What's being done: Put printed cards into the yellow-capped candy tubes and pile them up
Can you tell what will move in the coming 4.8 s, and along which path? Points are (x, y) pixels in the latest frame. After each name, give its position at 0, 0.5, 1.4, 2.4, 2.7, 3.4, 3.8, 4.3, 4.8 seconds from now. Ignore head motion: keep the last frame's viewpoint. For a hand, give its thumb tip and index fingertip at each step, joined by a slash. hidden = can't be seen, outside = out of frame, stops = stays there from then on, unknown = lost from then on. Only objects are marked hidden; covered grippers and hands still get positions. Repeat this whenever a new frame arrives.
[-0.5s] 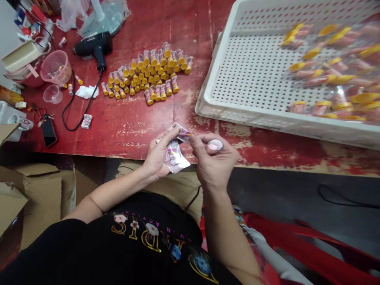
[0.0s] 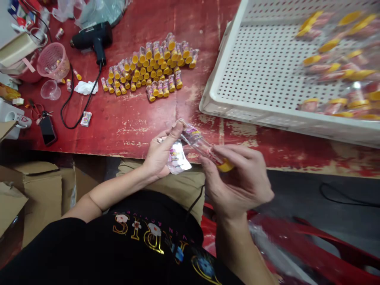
bunch of printed cards: (177, 154) (178, 168) (155, 132) (178, 152) (194, 168) (198, 167) (189, 165) (184, 162) (183, 163)
yellow-capped candy tube: (211, 152) (205, 151) (178, 80) hidden hidden hidden hidden hidden hidden
yellow-capped candy tube: hidden hidden hidden (196, 151) (220, 172) (233, 165) (219, 176) (204, 165) (208, 177)
left hand: (181, 123)/(184, 128) (207, 148)/(197, 130) (156, 119)/(156, 113) (194, 132)/(188, 135) (213, 155)/(202, 151) (213, 145)/(198, 151) (202, 140)/(192, 148) (195, 139)/(187, 140) (189, 140)/(183, 146)
right hand: (200, 159)/(213, 146) (206, 170)/(221, 154) (176, 85)/(177, 77) (185, 146)/(186, 143) (209, 166)/(203, 161) (231, 166)/(231, 156) (208, 175)/(220, 170) (210, 183)/(214, 167) (219, 187)/(215, 175)

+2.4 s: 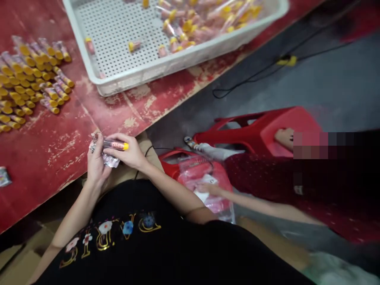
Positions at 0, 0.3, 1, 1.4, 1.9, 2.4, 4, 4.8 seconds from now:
bunch of printed cards: (107, 155) (124, 160) (125, 158) (117, 162) (112, 162) (114, 162) (200, 194) (188, 172)
yellow-capped candy tube: (116, 146) (141, 149) (143, 139) (136, 156) (118, 158) (129, 164) (211, 194) (197, 156)
left hand: (105, 133)/(104, 137) (126, 142)/(122, 141) (118, 136)/(118, 144) (106, 139)/(111, 146) (101, 142)/(103, 143) (102, 143)/(106, 148) (215, 191)/(208, 177) (208, 160)/(194, 143)
right hand: (103, 150)/(107, 143) (127, 153)/(128, 149) (140, 142)/(139, 133) (132, 160)/(132, 153) (134, 167)/(120, 158) (140, 165)/(129, 161) (291, 184)/(300, 179) outside

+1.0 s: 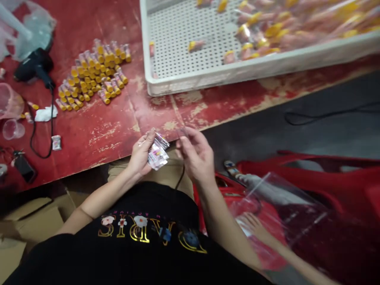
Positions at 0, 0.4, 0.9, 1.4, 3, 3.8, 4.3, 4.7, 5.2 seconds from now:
bunch of printed cards: (157, 152) (148, 153) (144, 152) (145, 153) (235, 216) (224, 187) (261, 191) (225, 166) (196, 151)
yellow-capped candy tube: (181, 139) (170, 152) (153, 149) (161, 157) (250, 221) (242, 175) (312, 187) (247, 152) (211, 137)
left hand: (157, 129)/(153, 138) (145, 129)/(146, 137) (140, 130)/(140, 133) (140, 132)/(141, 139) (257, 219)/(250, 202) (257, 182)/(241, 159) (314, 189)/(287, 164) (254, 159)/(239, 150) (207, 137)/(213, 138)
right hand: (178, 140)/(178, 132) (164, 156)/(168, 148) (166, 162)/(156, 148) (173, 162)/(164, 154) outside unknown

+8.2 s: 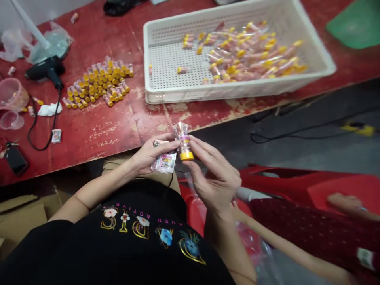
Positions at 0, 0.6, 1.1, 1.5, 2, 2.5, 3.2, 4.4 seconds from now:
bunch of printed cards: (164, 159) (138, 143) (125, 123) (111, 128) (141, 117) (150, 112) (170, 131) (168, 130)
yellow-capped candy tube: (184, 142) (145, 124) (126, 105) hidden hidden hidden hidden hidden
yellow-capped candy tube: (182, 70) (182, 70) (182, 70) hidden hidden hidden (191, 133) (179, 130)
left hand: (185, 144)/(186, 138) (143, 125)/(148, 122) (124, 108)/(126, 107) (113, 119)/(112, 117) (145, 106)/(144, 109) (160, 99)/(152, 98) (179, 116)/(174, 119) (185, 126)/(175, 117)
right hand: (184, 161)/(192, 143) (149, 135)/(145, 122) (131, 105)/(129, 97) (153, 73)/(153, 73) (165, 85)/(169, 92) (193, 68)/(198, 72) (198, 137)/(198, 129) (186, 134)/(184, 127)

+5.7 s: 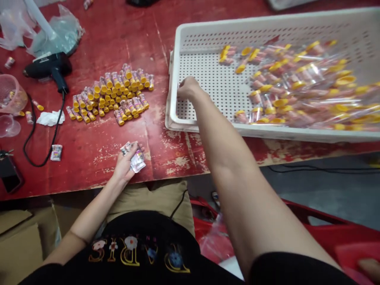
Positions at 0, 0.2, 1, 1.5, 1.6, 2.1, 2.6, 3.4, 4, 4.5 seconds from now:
bunch of printed cards: (135, 158) (152, 154) (236, 191) (217, 194) (215, 196) (213, 195) (218, 199) (194, 194) (120, 149) (156, 153)
yellow-capped candy tube: (205, 86) (204, 86) (324, 218) (297, 237) (282, 231) (274, 230) (300, 238) (230, 203) (133, 105) hidden
left hand: (140, 142)/(138, 143) (159, 141)/(156, 143) (266, 177)/(240, 178) (244, 184)/(230, 182) (240, 183)/(225, 180) (241, 184)/(220, 181) (246, 184)/(220, 184) (225, 199)/(209, 171) (118, 134)/(118, 134) (166, 137)/(161, 140)

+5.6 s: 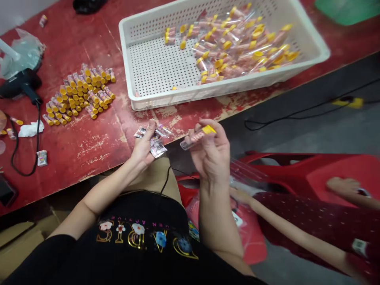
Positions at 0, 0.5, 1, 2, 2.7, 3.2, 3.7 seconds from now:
bunch of printed cards: (154, 141) (147, 147) (136, 151) (127, 156) (123, 154) (124, 157) (125, 159)
yellow-capped candy tube: (198, 137) (177, 141) (165, 149) (147, 155) (150, 154) (144, 157) (138, 152)
left hand: (158, 118)/(154, 131) (151, 125)/(150, 136) (138, 131)/(137, 138) (136, 140)/(133, 139) (128, 139)/(127, 141) (133, 144)/(133, 145) (135, 149)/(136, 149)
right hand: (203, 132)/(199, 122) (184, 150)/(188, 140) (175, 151)/(174, 142) (155, 164)/(152, 157) (156, 159)/(155, 153) (154, 163)/(149, 158) (147, 167)/(143, 152)

